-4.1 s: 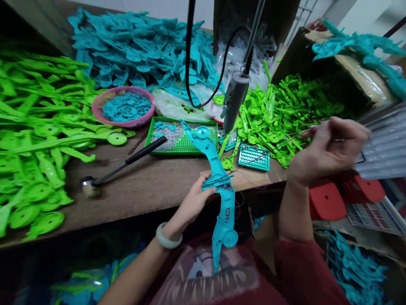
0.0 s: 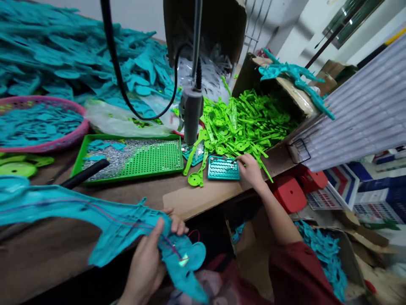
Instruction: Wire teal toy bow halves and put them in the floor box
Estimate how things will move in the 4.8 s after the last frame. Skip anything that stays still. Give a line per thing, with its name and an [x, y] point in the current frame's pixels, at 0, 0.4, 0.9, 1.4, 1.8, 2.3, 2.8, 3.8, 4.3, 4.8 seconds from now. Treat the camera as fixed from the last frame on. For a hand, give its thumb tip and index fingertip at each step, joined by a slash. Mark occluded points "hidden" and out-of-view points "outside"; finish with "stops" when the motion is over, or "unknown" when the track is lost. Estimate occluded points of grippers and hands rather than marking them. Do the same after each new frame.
teal toy bow half: [121, 227] [122, 212] [128, 182] [135, 183] [145, 180] [146, 181] [157, 181] [99, 207] [109, 220] [101, 222]
red and blue wire: [117, 220] [112, 206] [118, 182] [119, 181] [126, 172] [130, 177] [153, 180] [190, 200] [198, 208] [196, 208]
left hand: [168, 215]/[171, 213] [159, 228]/[168, 214] [126, 192]/[158, 185] [133, 200]/[173, 184] [141, 202]/[179, 187] [140, 202]/[179, 185] [154, 199]/[187, 198] [121, 209]/[143, 206] [157, 209]/[165, 204] [165, 214]/[169, 211]
right hand: [238, 162]/[235, 162] [232, 162]/[231, 162] [225, 157]/[223, 161] [166, 221]/[165, 224] [177, 220]/[169, 222] [182, 216]/[168, 220] [180, 194]/[170, 189] [276, 166]/[276, 160] [192, 236]/[185, 243] [223, 204]/[216, 207]

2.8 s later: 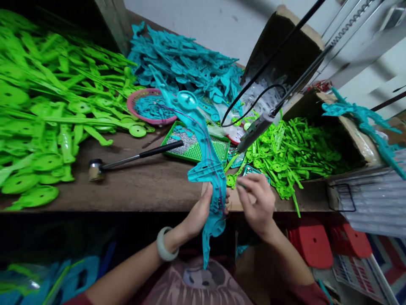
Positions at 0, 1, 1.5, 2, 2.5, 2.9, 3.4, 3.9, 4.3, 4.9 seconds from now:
teal toy bow half: [211, 169] [167, 172] [173, 184] stops
red and blue wire: [214, 168] [225, 195] [233, 204] [234, 203] [233, 201] [237, 199] [231, 209] [226, 212] [228, 212] [244, 225]
left hand: [214, 183]/[230, 192] [185, 180]/[192, 184] [208, 190]/[210, 190] [214, 197]/[214, 196] [226, 208]/[233, 209] [223, 211]/[228, 209] [223, 223]/[229, 215] [215, 212]/[216, 214] [187, 209]/[185, 211] [263, 268]/[261, 266]
right hand: [233, 187]/[229, 179] [319, 198]/[320, 193] [224, 225]/[217, 228] [255, 211]/[249, 211] [228, 207]/[226, 203] [230, 210]/[225, 206] [235, 216]/[231, 220] [237, 205]/[235, 212] [293, 207]/[295, 215] [282, 195]/[282, 198]

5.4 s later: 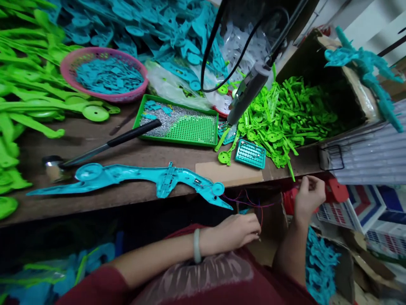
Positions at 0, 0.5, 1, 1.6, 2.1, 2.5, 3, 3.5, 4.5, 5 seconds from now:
teal toy bow half: [166, 179] [166, 179] [166, 179] [170, 179] [170, 181] [178, 201] [188, 198] [182, 190] [196, 191] [198, 186]
red and blue wire: [252, 203] [252, 179] [230, 183] [225, 178] [221, 175] [220, 177] [220, 180] stops
left hand: [261, 235]/[261, 236] [222, 138]/[218, 138] [214, 212]/[212, 222] [147, 191]/[148, 184] [170, 181]/[169, 184] [186, 199]/[196, 188] [196, 198]/[205, 193] [188, 187]/[188, 194] [197, 190]/[203, 191] [203, 192]/[206, 189]
right hand: [309, 177]/[309, 180] [302, 174]/[300, 174] [213, 219]/[204, 201] [190, 181]/[191, 183] [194, 182]/[197, 188] [192, 185]/[200, 186] [200, 190]/[204, 193] [228, 183]/[227, 186] [216, 199]/[213, 202] [217, 198]/[214, 201]

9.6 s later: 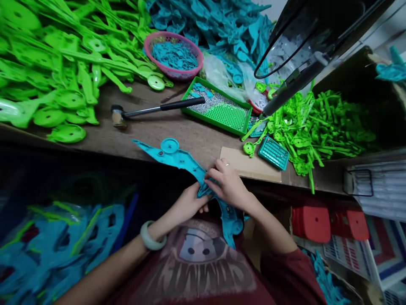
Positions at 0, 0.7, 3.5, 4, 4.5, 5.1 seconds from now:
teal toy bow half: [206, 180] [209, 188] hidden hidden hidden hidden
teal toy bow half: hidden hidden hidden outside [359, 266] [232, 156]
right hand: [206, 177]/[207, 180] [214, 175]/[209, 177] [342, 300]/outside outside [326, 266]/[346, 278] [303, 179]/[302, 175]

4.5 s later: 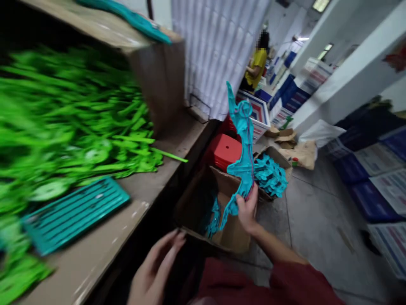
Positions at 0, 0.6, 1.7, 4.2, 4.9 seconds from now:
right hand: [238, 193]/[248, 179] [120, 213]/[115, 208] [97, 185]/[92, 186] unknown

